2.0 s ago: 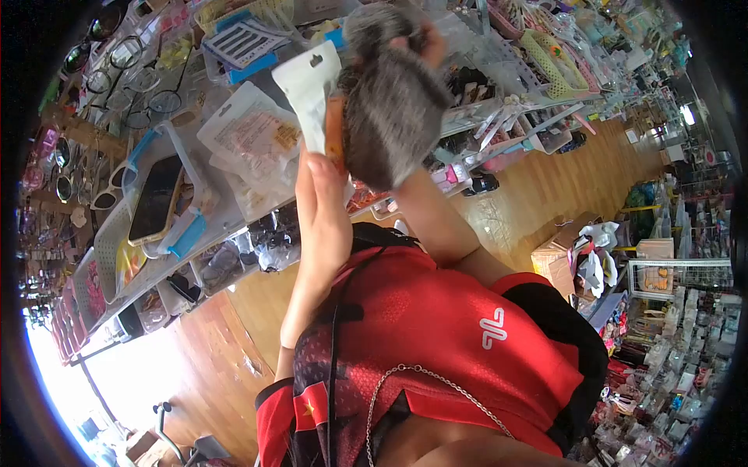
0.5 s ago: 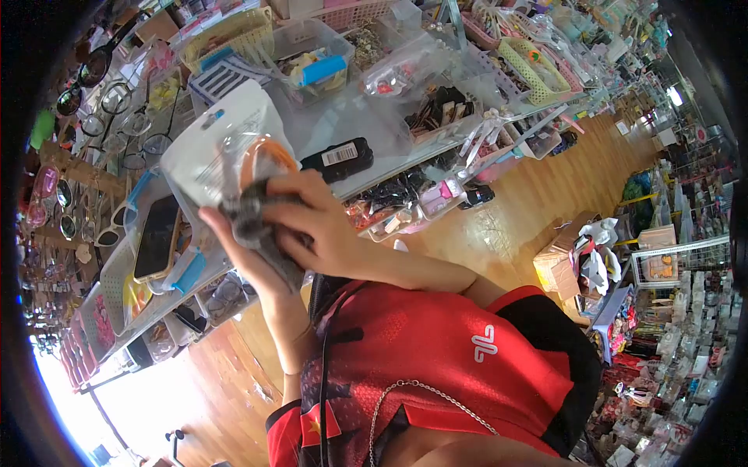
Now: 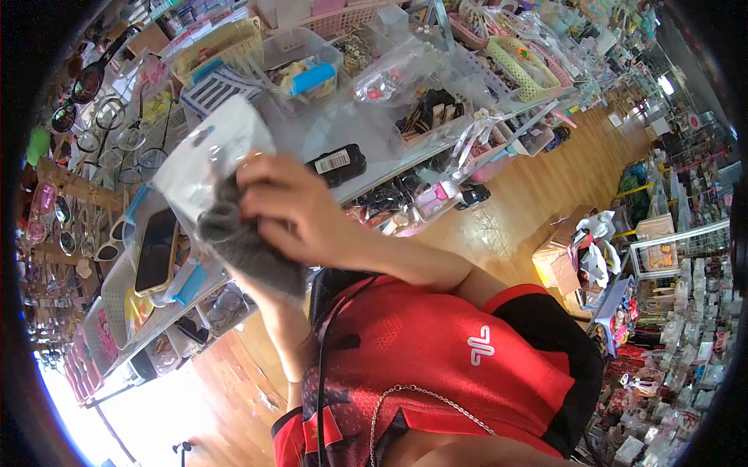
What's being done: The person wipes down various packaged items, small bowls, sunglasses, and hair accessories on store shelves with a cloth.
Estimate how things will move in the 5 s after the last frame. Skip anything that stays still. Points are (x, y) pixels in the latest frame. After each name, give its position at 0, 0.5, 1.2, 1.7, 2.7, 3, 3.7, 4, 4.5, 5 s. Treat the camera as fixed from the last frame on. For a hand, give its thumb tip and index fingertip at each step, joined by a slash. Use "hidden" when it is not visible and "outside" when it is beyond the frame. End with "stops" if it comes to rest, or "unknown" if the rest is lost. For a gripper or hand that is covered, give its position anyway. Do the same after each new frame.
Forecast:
gray cleaning cloth: (243, 239) (234, 243) (241, 265) (206, 254) (273, 173) (270, 219) (237, 193) (237, 258) (268, 235) (270, 203)
white packet with orange wristband: (216, 169) (218, 165) (185, 197) (195, 190) (243, 217) (257, 226) (250, 267) (187, 230) (198, 237) (206, 245)
left hand: (206, 229)/(232, 180) (195, 239)/(228, 191) (171, 266)/(210, 204) (188, 262)/(207, 211) (210, 261)/(218, 185) (241, 229)/(236, 178) (243, 298)/(239, 192) (197, 326)/(193, 203) (225, 303)/(209, 187) (233, 310)/(219, 177)
right hand: (267, 219)/(250, 209) (246, 217)/(232, 210) (254, 243)/(218, 237) (228, 274)/(206, 232) (262, 191)/(257, 138) (274, 218)/(254, 172) (244, 191)/(211, 148) (246, 260)/(214, 210) (262, 243)/(239, 189) (255, 216)/(244, 155)

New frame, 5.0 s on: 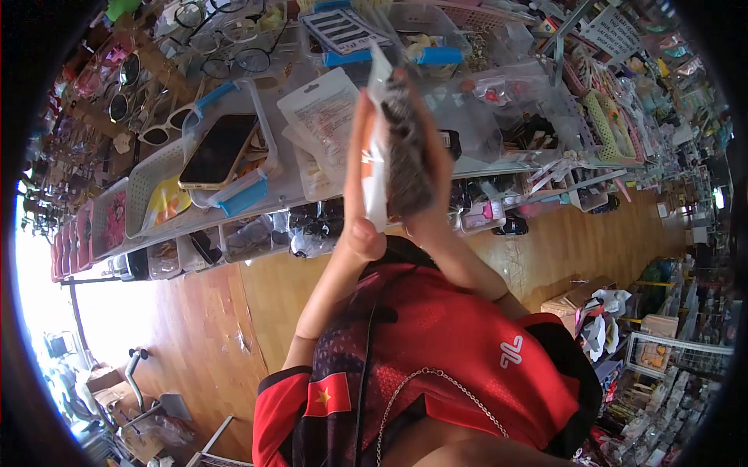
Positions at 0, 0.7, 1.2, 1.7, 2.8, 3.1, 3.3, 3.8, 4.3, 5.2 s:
gray cleaning cloth: (407, 146) (449, 107) (476, 130) (543, 133) (581, 164) (585, 167) (588, 166) (582, 161) (503, 154) (364, 135)
white packet with orange wristband: (376, 146) (426, 164) (335, 86) (347, 100) (329, 131) stops
white packet with yellow wristband: hidden hidden hidden hidden hidden hidden hidden hidden (484, 73) (408, 129)
left hand: (365, 230)/(355, 98) (462, 227)/(408, 117) (388, 125)/(331, 67) (411, 136)/(358, 68) unknown
right hand: (383, 151)/(400, 90) (417, 108)/(422, 79) (483, 124)/(479, 107) (559, 124)/(540, 100) (595, 147)/(575, 131) (595, 148)/(579, 135) (604, 143)/(585, 130) (598, 137)/(578, 119) (489, 152)/(487, 101) (351, 121)/(356, 53)

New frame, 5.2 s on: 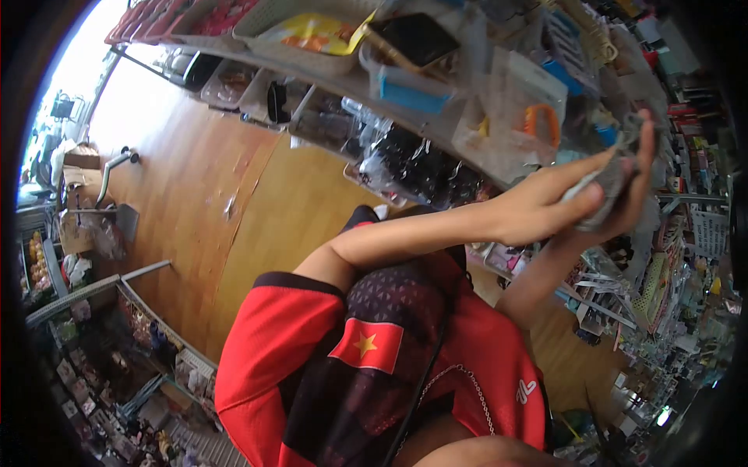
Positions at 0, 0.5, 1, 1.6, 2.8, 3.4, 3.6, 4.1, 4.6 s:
gray cleaning cloth: (614, 181) (561, 202) (545, 204) (544, 216) (622, 239) (634, 213) (634, 191) (608, 175) (617, 180)
white packet with yellow wristband: (598, 187) (593, 139) (592, 143) (587, 160) (575, 162) (587, 230) (580, 207) (629, 167) (544, 219)
left hand: (601, 204)/(611, 152) (581, 145)/(600, 119) (581, 145)/(600, 124) (589, 185)/(605, 134) (594, 154)/(570, 93) (596, 265)/(623, 186) (597, 210)/(611, 170) (583, 168)/(599, 165) (583, 182)/(601, 153)
right hand: (635, 177)/(646, 131) (576, 143)/(600, 119) (540, 167)/(579, 142) (563, 187)/(593, 151) (632, 220)/(641, 201) (638, 222)/(669, 193) (611, 200)/(650, 163) (599, 184)/(625, 145) (612, 187)/(636, 142)

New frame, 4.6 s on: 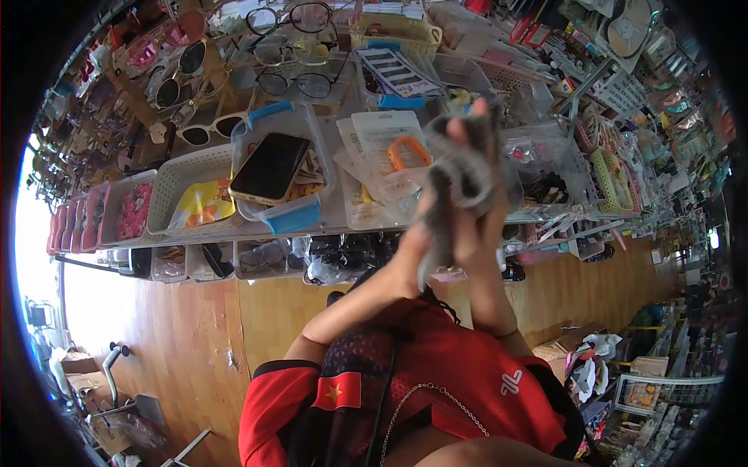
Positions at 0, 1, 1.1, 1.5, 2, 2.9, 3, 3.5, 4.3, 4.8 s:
gray cleaning cloth: (456, 181) (457, 165) (459, 164) (458, 164) (481, 152) (452, 217) (500, 161) (478, 225) (570, 199) (574, 206)
white packet with yellow wristband: (428, 251) (420, 236) (433, 244) (424, 189) (445, 198) (402, 158) (453, 188) (397, 161) (382, 141) (376, 142)
left hand: (413, 222)/(441, 162) (418, 218)/(441, 148) (426, 222)/(448, 156) (382, 208)/(407, 143) (424, 230)/(429, 136) (371, 192)/(412, 153) (441, 213)/(442, 159) (417, 204)/(413, 146) (411, 128)/(376, 108) (462, 104)/(427, 80)
right hand: (455, 191)/(454, 134) (444, 185)/(445, 130) (447, 179)/(451, 121) (431, 191)/(431, 136) (455, 162)/(444, 131) (446, 221)/(442, 157) (486, 181)/(478, 124) (481, 233)/(472, 195) (585, 189)/(573, 165) (580, 187)/(572, 170)

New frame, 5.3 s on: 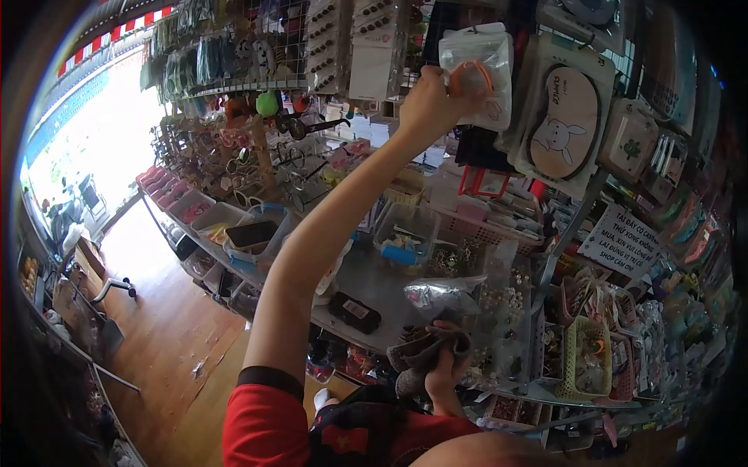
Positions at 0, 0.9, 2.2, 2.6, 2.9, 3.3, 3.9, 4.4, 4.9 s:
gray cleaning cloth: (425, 356) (408, 366) (161, 310) (208, 354) (180, 315) (179, 333) (160, 286) (176, 288) (176, 290)
white packet with orange wristband: (477, 77) (330, 177) (158, 280) (150, 283) (168, 296) (162, 286) (163, 281) (155, 277) (154, 277)
left hand: (483, 97)/(436, 77) (296, 193)/(303, 163) (154, 308)/(173, 291) (153, 300)/(153, 278) (167, 316)/(171, 291) (163, 302)/(164, 279) (160, 300)/(176, 280) (152, 295)/(165, 272) (154, 291)/(161, 269)
right hand: (444, 342)/(438, 326) (432, 344)/(430, 323) (161, 303)/(153, 280) (189, 312)/(192, 299) (158, 273)/(168, 247) (166, 294)/(172, 270) (158, 291)/(160, 269) (170, 300)/(174, 277) (172, 304)/(176, 279)

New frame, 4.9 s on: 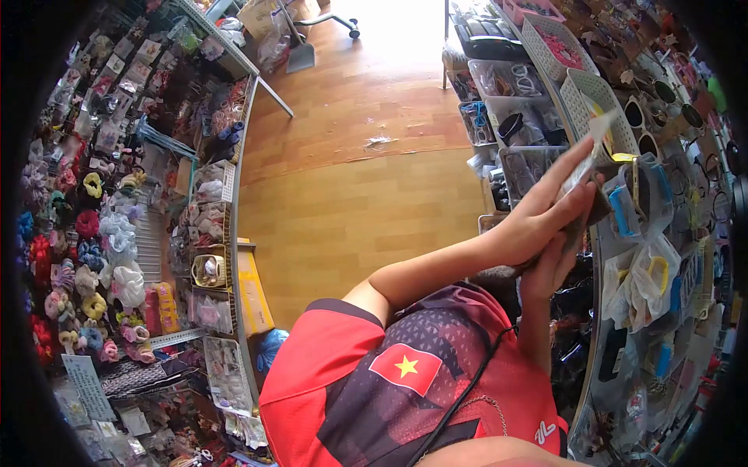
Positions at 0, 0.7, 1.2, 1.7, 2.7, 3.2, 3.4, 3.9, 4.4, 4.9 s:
gray cleaning cloth: (587, 210) (577, 178) (579, 258) (595, 168) (559, 164) (551, 177) (560, 174) (549, 188) (521, 174) (589, 171)
white packet with orange wristband: (587, 161) (554, 188) (556, 186) (567, 208) (541, 169) (546, 139) (538, 207) (567, 128) (592, 164) (545, 221)
left hand: (586, 204)/(590, 151) (565, 206)/(576, 181) (545, 170)/(535, 132) (564, 235)/(570, 191) (531, 199)/(545, 172) (544, 196)/(549, 145) (543, 223)/(554, 177) (542, 209)/(551, 159) (574, 237)/(579, 146) (550, 236)/(567, 212)
right hand: (570, 227)/(588, 181) (570, 181)/(580, 136) (604, 198)/(585, 180) (590, 171)/(592, 144) (550, 182)/(562, 145) (534, 201)/(546, 168) (571, 178)/(583, 136) (545, 201)/(572, 158) (564, 207)/(564, 173) (589, 199)/(611, 128)

